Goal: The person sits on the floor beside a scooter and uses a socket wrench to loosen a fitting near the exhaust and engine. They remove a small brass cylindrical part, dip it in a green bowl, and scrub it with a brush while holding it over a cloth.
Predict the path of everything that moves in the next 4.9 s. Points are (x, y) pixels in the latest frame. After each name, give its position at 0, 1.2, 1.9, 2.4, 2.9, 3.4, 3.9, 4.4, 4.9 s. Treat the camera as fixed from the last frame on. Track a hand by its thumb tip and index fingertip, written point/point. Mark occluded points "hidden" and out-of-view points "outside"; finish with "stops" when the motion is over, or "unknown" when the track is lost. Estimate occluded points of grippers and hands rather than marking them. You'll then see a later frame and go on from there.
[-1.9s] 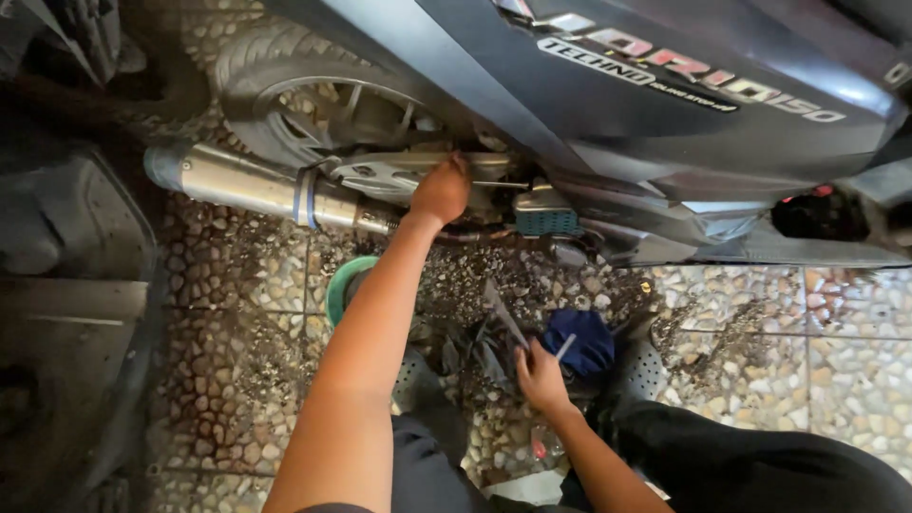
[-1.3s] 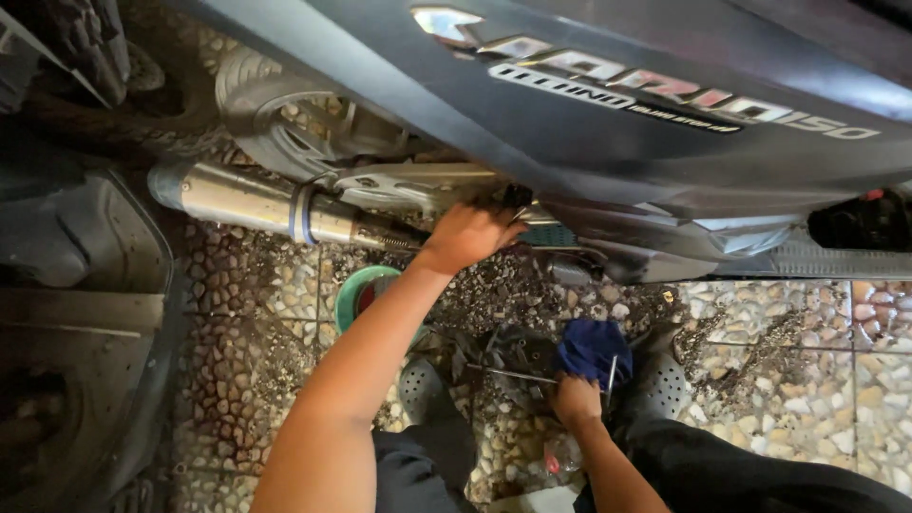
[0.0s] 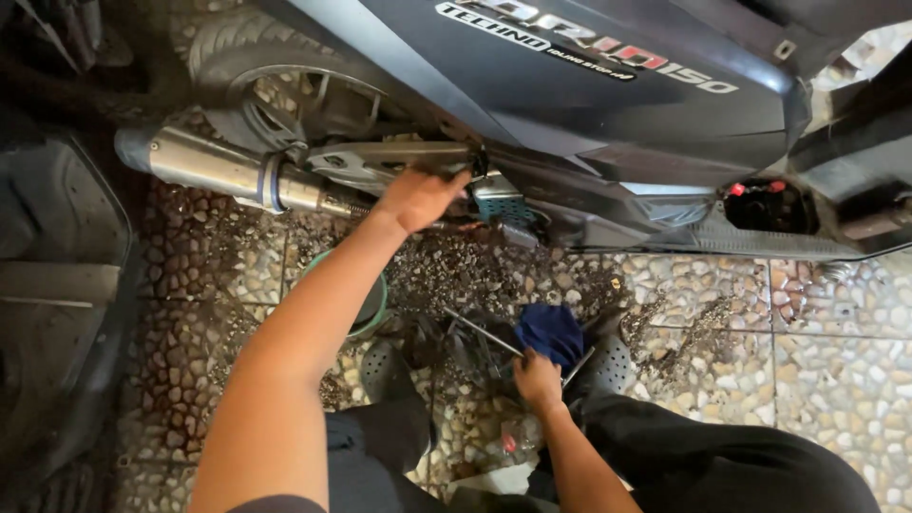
T-handle socket wrench: (502, 343) (530, 307) (487, 295) (484, 291) (479, 290) (482, 288) (477, 288) (485, 286) (472, 287)
small silver spanner: (475, 178) (469, 329) (430, 366) stops
left hand: (456, 184)/(471, 171) (463, 328)/(467, 321) (500, 204)/(499, 215) (494, 191)/(495, 191) (494, 186)/(493, 199) (488, 181)/(491, 209) (495, 190)/(503, 195) (486, 177)/(491, 195) (490, 187)/(498, 184)
right hand: (517, 356)/(524, 355) (532, 334)/(531, 344) (489, 302)/(478, 322) (486, 294)/(484, 317) (485, 292)/(483, 317) (487, 288)/(474, 312) (482, 284)/(477, 312) (490, 276)/(484, 304) (474, 286)/(454, 309)

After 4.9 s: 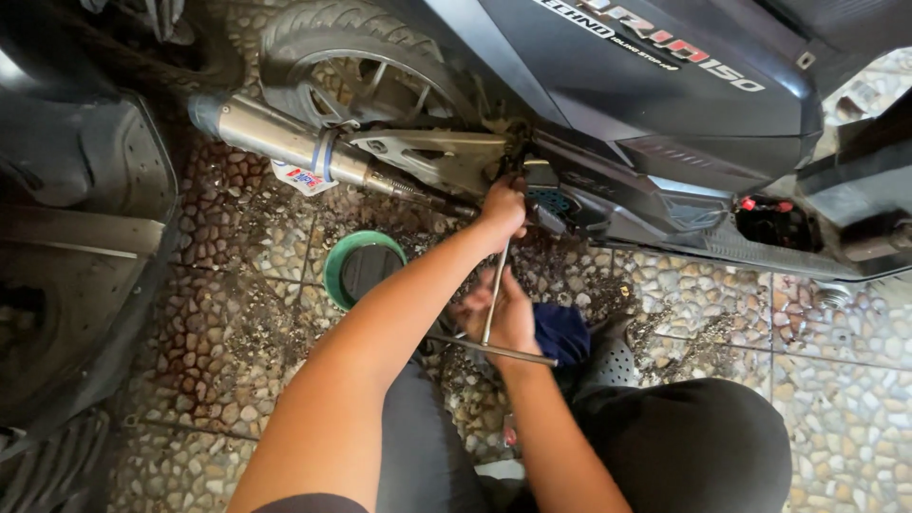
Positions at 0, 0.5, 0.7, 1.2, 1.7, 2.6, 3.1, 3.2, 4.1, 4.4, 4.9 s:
T-handle socket wrench: (500, 271) (503, 272) (504, 275) (508, 258) (509, 263) (509, 252) (535, 255) (532, 256) (503, 268) (511, 266) (520, 255)
left hand: (522, 183)/(529, 182) (514, 191)/(517, 182) (516, 222)/(515, 218) (552, 370)/(553, 344) (477, 304)/(467, 341) (473, 308)/(472, 327) (508, 317)/(525, 327) (494, 314)/(514, 315) (414, 295)/(423, 320) (438, 312)/(452, 317) (451, 310)/(463, 318)
right hand: (506, 267)/(488, 284) (512, 306)/(490, 338) (512, 309)/(491, 338) (467, 330)/(485, 316) (560, 310)/(533, 318) (569, 322)/(559, 350) (553, 322)/(545, 358) (554, 319)/(547, 353) (582, 316)/(571, 348) (554, 323)/(546, 353) (550, 333)/(543, 360)

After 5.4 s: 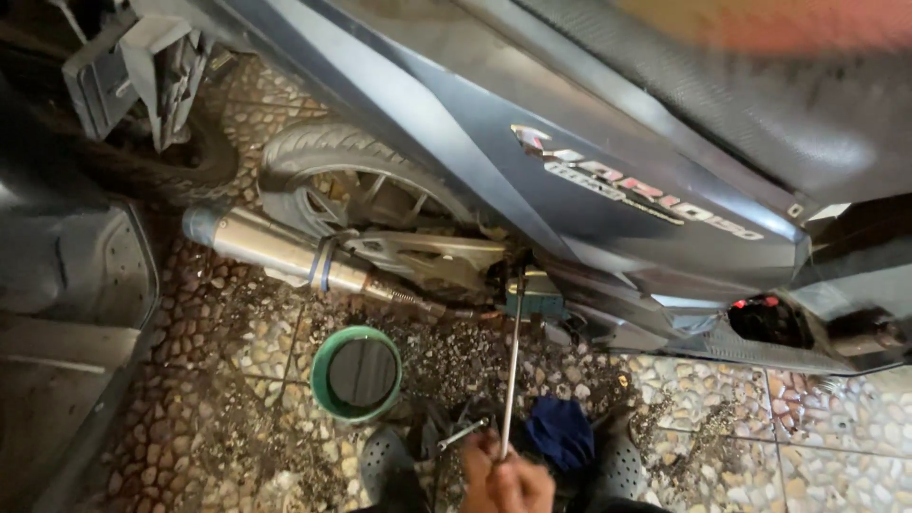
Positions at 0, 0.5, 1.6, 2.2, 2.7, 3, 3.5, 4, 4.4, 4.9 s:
T-handle socket wrench: (513, 363) (517, 412) (511, 396) (510, 378) (507, 428) (507, 443) (496, 472) (523, 403) (546, 388) (537, 367)
left hand: (452, 465)/(478, 464) (403, 430)/(423, 443) (424, 429)/(439, 436) (448, 424)/(455, 431) (393, 431)/(420, 449) (405, 420)/(419, 427) (436, 436)/(450, 422) (433, 368)/(429, 363) (405, 357)/(403, 350) (424, 351)/(422, 346)
right hand: (505, 464)/(499, 463) (600, 461)/(578, 491) (544, 462)/(539, 483) (517, 451)/(518, 470) (564, 454)/(546, 474) (547, 471)/(533, 491) (576, 420)/(571, 436) (582, 355)/(574, 364) (546, 374)/(537, 381) (506, 328)/(503, 331)

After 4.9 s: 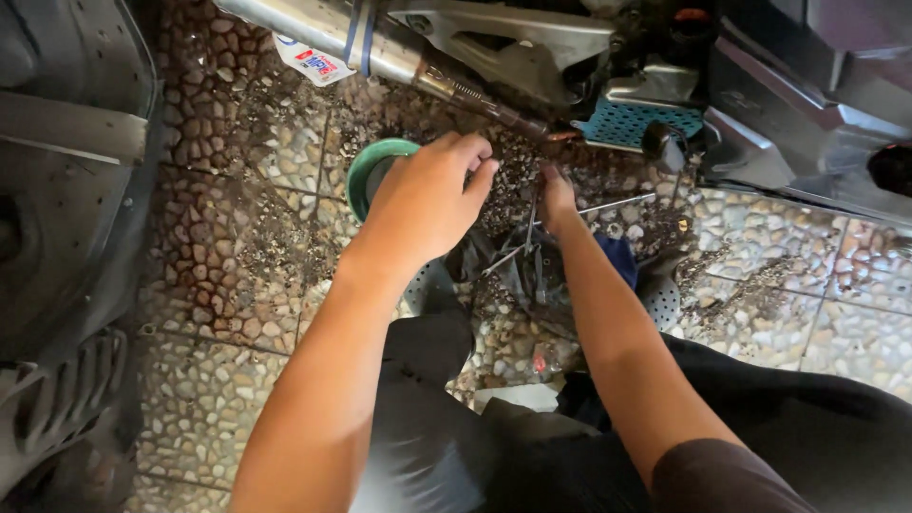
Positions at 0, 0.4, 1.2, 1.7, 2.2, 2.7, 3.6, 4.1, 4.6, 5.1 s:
T-handle socket wrench: (584, 211) (566, 220) stops
handful of small brass rollers: hidden hidden hidden hidden hidden hidden hidden hidden (677, 230) (739, 214)
left hand: (491, 167)/(484, 161) (495, 167)/(488, 156) (506, 171)/(495, 159) (504, 176)/(497, 164) (505, 180)/(494, 164) (505, 181)/(495, 163) (512, 183)/(499, 165) (525, 177)/(514, 167) (577, 123)/(621, 140) (622, 157)/(672, 144)
right hand: (546, 165)/(543, 169) (540, 239)/(544, 238) (526, 245)/(538, 246) (536, 252)/(546, 258) (539, 250)/(557, 231) (533, 255)/(540, 254) (545, 261)/(544, 238) (529, 248)/(540, 262) (777, 164)/(660, 170) (861, 172)/(736, 135)

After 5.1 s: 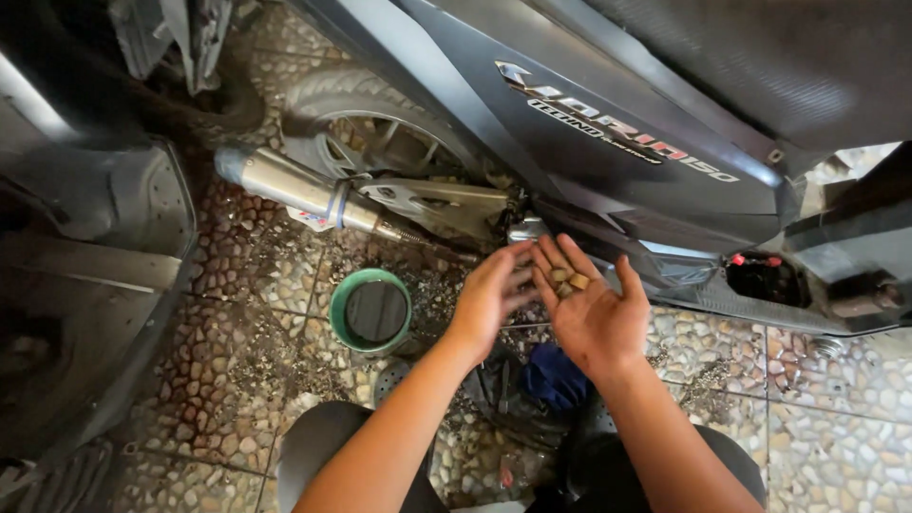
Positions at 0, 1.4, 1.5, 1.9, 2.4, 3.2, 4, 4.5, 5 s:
handful of small brass rollers: (569, 282) (559, 272) (562, 272) (566, 267) (525, 269) (509, 264) (529, 275) (529, 279) (512, 268)
left hand: (493, 250)/(531, 243) (516, 282)/(503, 278) (519, 283)/(506, 272) (492, 261)/(511, 254) (491, 261)/(509, 257) (487, 263)/(509, 258) (501, 275)/(521, 268) (506, 279)/(528, 272) (493, 269)/(510, 269)
right hand: (624, 253)/(558, 236) (575, 257)/(560, 243) (581, 251)/(560, 242) (583, 259)/(560, 241) (536, 281)/(542, 259) (568, 281)/(575, 251) (536, 282)/(540, 260) (529, 285)/(529, 260) (593, 258)/(556, 254)

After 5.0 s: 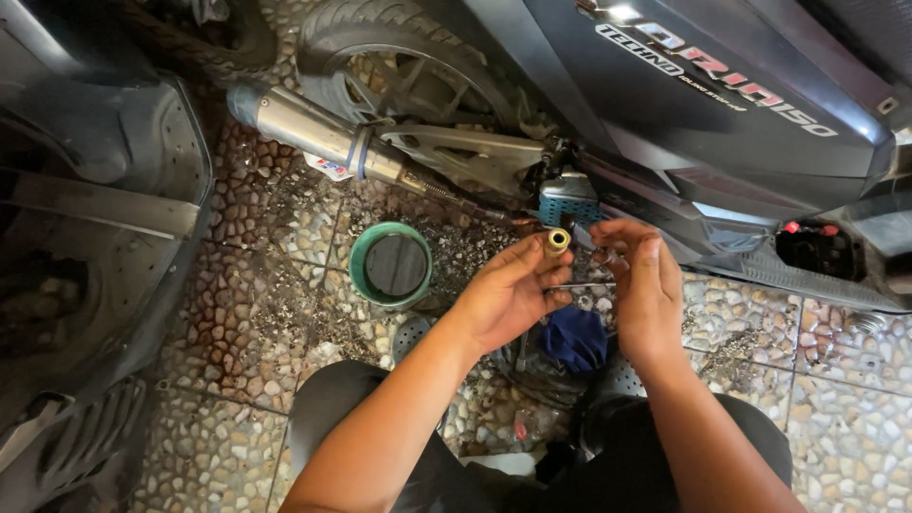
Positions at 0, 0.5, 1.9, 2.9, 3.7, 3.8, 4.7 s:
handful of small brass rollers: (557, 242) (576, 254) (574, 253) (580, 257) (572, 261) stops
left hand: (535, 244)/(555, 243) (547, 252)/(571, 245) (547, 252)/(572, 247) (553, 255)/(576, 246) (548, 250)/(561, 234) (551, 253)/(565, 237) (552, 256)/(565, 245)
right hand: (656, 236)/(608, 229) (578, 267)/(589, 233) (575, 276)/(610, 229) (577, 263)/(594, 245) (577, 261)/(598, 241) (577, 260)/(598, 243) (573, 269)/(581, 257)

